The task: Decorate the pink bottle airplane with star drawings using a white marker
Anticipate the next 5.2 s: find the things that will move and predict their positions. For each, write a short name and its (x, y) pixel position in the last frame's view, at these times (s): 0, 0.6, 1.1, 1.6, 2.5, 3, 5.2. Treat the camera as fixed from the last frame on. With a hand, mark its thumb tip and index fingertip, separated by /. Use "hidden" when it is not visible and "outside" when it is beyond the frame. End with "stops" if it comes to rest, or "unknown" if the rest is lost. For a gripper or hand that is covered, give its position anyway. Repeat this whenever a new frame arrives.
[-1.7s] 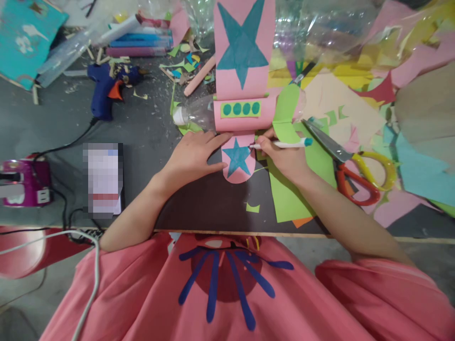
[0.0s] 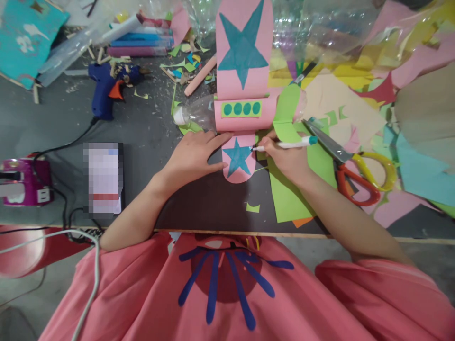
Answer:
pink bottle airplane: (242, 112) (242, 112) (242, 112) (242, 111) (241, 112) (241, 111) (230, 77)
white marker with teal end: (286, 145) (286, 144) (286, 143) (287, 145) (290, 148) (341, 152) (385, 120)
left hand: (225, 162)/(229, 137) (224, 161)/(229, 137) (225, 161)/(229, 137) (224, 161)/(228, 137) (224, 161)/(228, 136) (225, 160)/(227, 136) (182, 125)/(163, 68)

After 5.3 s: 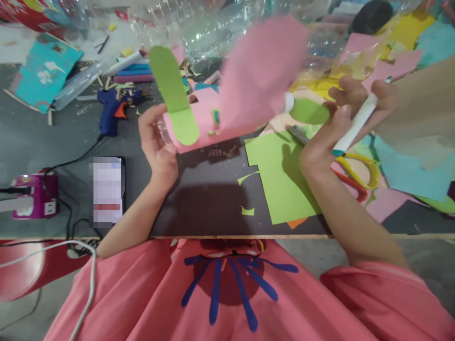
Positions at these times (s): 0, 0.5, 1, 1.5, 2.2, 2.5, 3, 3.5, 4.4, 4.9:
pink bottle airplane: (233, 112) (258, 137) (258, 140) (258, 140) (258, 140) (258, 140) (259, 140) (259, 140) (253, 131) (251, 129)
white marker with teal end: (359, 121) (336, 131) (324, 123) (266, 139) (263, 141) (263, 142) (266, 138) (275, 134) (271, 140) (266, 148)
left hand: (172, 148)/(162, 108) (210, 152)/(215, 128) (225, 166)/(221, 136) (224, 171)/(224, 137) (228, 163)/(225, 135) (227, 164)/(224, 135) (229, 163)/(225, 134) (229, 164)/(223, 135) (225, 159)/(216, 131) (224, 161)/(218, 132)
right hand: (342, 118)/(370, 89) (318, 115)/(315, 109) (277, 117)/(273, 123) (223, 140)/(245, 147) (222, 143)/(242, 149) (222, 142)/(242, 148) (227, 138)/(251, 146) (231, 132)/(259, 143) (239, 136)/(245, 138) (235, 142)/(246, 151)

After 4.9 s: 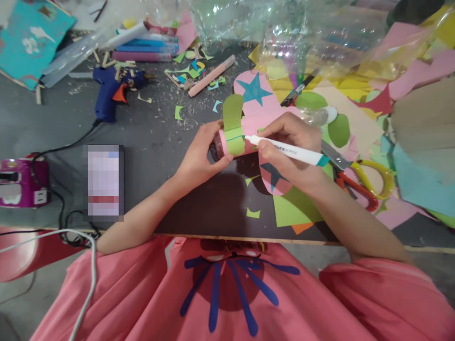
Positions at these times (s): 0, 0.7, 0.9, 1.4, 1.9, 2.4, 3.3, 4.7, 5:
white marker with teal end: (287, 150) (280, 160) (276, 162) (270, 169) (267, 170) (276, 150) stops
right hand: (253, 140)/(262, 151) (251, 149)/(255, 157) (250, 155)/(251, 159) (247, 158)/(247, 165) (243, 162)/(244, 168) (246, 147)/(249, 148) (243, 151)/(248, 153) (245, 146)/(246, 147) (245, 147)/(251, 150)

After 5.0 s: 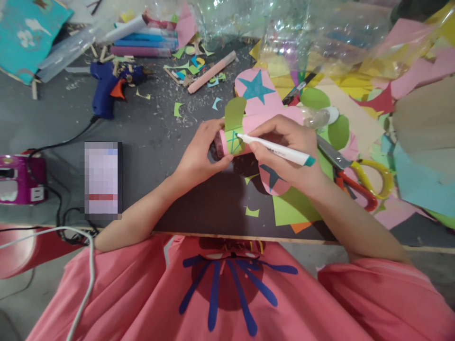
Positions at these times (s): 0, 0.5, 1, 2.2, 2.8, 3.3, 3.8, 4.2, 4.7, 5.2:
pink bottle airplane: (269, 124) (268, 124) (269, 125) (269, 124) (269, 124) (273, 139) stops
white marker with teal end: (277, 149) (285, 156) (283, 160) (274, 157) (284, 157) (303, 145) (290, 151) stops
left hand: (227, 157)/(229, 124) (227, 157)/(229, 124) (229, 155)/(230, 124) (231, 154)/(230, 123) (229, 155)/(231, 124) (230, 162)/(231, 132) (231, 166)/(236, 134) stops
right hand: (245, 145)/(250, 149) (241, 158)/(261, 159) (244, 157)/(257, 162) (238, 158)/(248, 159) (246, 156)/(262, 163) (262, 139)/(266, 145) (249, 147)/(255, 155) (250, 149)/(257, 157) (245, 153)/(257, 162) (248, 150)/(258, 160)

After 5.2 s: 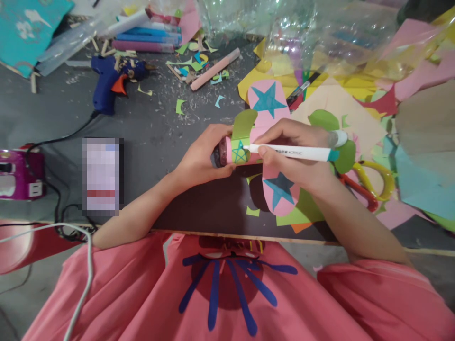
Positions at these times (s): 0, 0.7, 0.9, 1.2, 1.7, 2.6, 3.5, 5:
white marker with teal end: (291, 152) (297, 151) (289, 157) (287, 159) (288, 157) (288, 161) (293, 155) (291, 161)
right hand: (251, 149)/(261, 159) (256, 145)/(262, 154) (248, 161)/(257, 163) (244, 166)/(257, 164) (246, 162)/(258, 162) (246, 164)/(259, 168) (253, 149)/(263, 161) (251, 158)/(257, 162)

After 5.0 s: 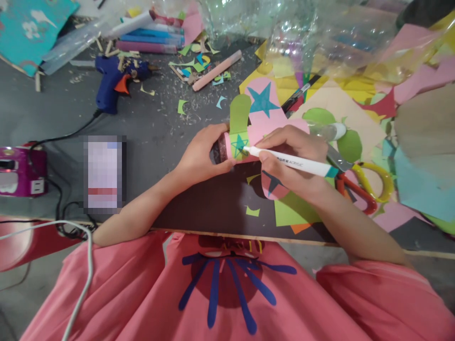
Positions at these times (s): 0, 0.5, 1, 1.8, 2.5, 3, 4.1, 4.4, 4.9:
white marker with teal end: (291, 161) (281, 164) (285, 165) (284, 165) (286, 165) (292, 159) (294, 160) (294, 157) (296, 160)
right hand: (252, 158)/(258, 162) (245, 163)/(249, 166) (249, 161)/(253, 169) (248, 160)/(251, 167) (248, 160)/(252, 168) (252, 159)/(259, 165) (252, 164)/(263, 169) (254, 155)/(264, 165) (253, 162)/(267, 170)

